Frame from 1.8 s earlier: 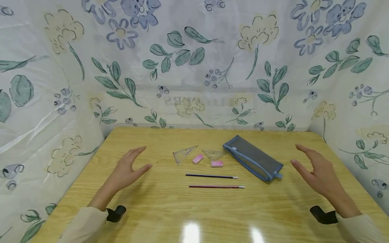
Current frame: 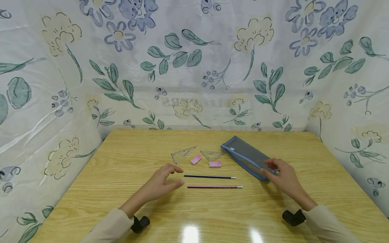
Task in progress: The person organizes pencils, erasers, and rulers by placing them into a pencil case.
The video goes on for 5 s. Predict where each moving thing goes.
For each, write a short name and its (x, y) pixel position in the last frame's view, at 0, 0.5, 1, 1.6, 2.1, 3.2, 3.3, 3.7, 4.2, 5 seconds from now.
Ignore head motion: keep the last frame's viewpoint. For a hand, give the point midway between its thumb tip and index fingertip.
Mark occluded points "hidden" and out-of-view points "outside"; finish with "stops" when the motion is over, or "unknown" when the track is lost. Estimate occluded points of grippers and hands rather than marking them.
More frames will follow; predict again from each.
red pencil: (215, 187) (215, 187) (215, 187) (215, 187) (215, 187) (215, 188) (215, 188) (214, 188) (215, 188) (215, 177)
left hand: (174, 176) (179, 181) (184, 186) (190, 189) (194, 188) (195, 185) (195, 185) (194, 185) (195, 185) (194, 177)
right hand: (252, 166) (250, 168) (248, 169) (248, 169) (249, 167) (251, 161) (251, 160) (253, 159) (256, 158) (257, 157)

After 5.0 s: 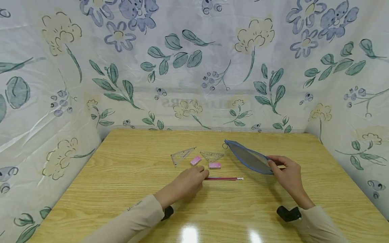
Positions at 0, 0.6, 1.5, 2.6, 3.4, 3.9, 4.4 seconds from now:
red pencil: (215, 178) (219, 174) (227, 168) (237, 165) (248, 159) (252, 157) (256, 156)
left hand: (193, 178) (198, 174) (208, 167) (217, 160) (227, 156) (232, 152) (236, 150)

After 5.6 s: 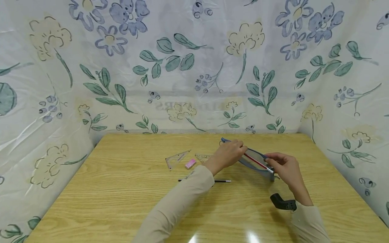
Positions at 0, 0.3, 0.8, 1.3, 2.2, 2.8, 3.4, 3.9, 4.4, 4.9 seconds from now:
left hand: (234, 150) (233, 150) (230, 149) (229, 151) (230, 153) (230, 153) (229, 152) (226, 151) (224, 150) (219, 152)

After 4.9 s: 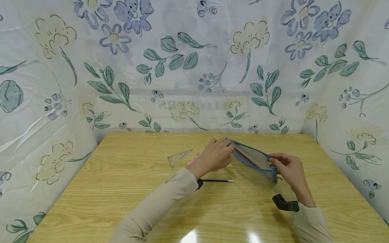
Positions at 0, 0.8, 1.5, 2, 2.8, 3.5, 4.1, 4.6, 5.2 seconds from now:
dark blue pencil: (207, 180) (207, 180) (207, 180) (207, 180) (207, 180) (207, 181) (208, 178) (209, 177) (210, 173)
left hand: (221, 151) (215, 159) (207, 170) (204, 174) (200, 176) (197, 178) (199, 175) (203, 173) (202, 171)

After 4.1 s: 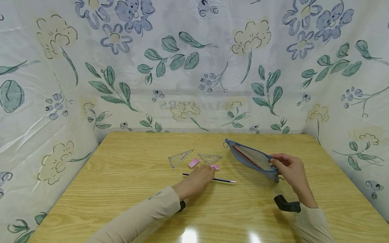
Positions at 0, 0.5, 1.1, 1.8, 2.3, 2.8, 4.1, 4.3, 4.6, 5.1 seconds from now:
dark blue pencil: (209, 178) (210, 177) (211, 173) (217, 169) (224, 166) (229, 163) (233, 154) (233, 152) (233, 149) (233, 148)
left hand: (200, 175) (204, 173) (203, 171) (210, 167) (215, 164) (220, 162) (230, 155) stops

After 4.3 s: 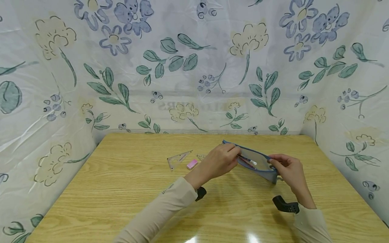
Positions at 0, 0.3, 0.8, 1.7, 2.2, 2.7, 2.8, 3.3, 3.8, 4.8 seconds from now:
dark blue pencil: (231, 153) (231, 150) (231, 149) (238, 154) (243, 156) (246, 158) (246, 158) (247, 159) (248, 161) (244, 160)
left hand: (229, 156) (230, 155) (231, 155) (233, 156) (234, 156) (237, 157) (237, 157) (238, 157) (238, 159) (235, 154)

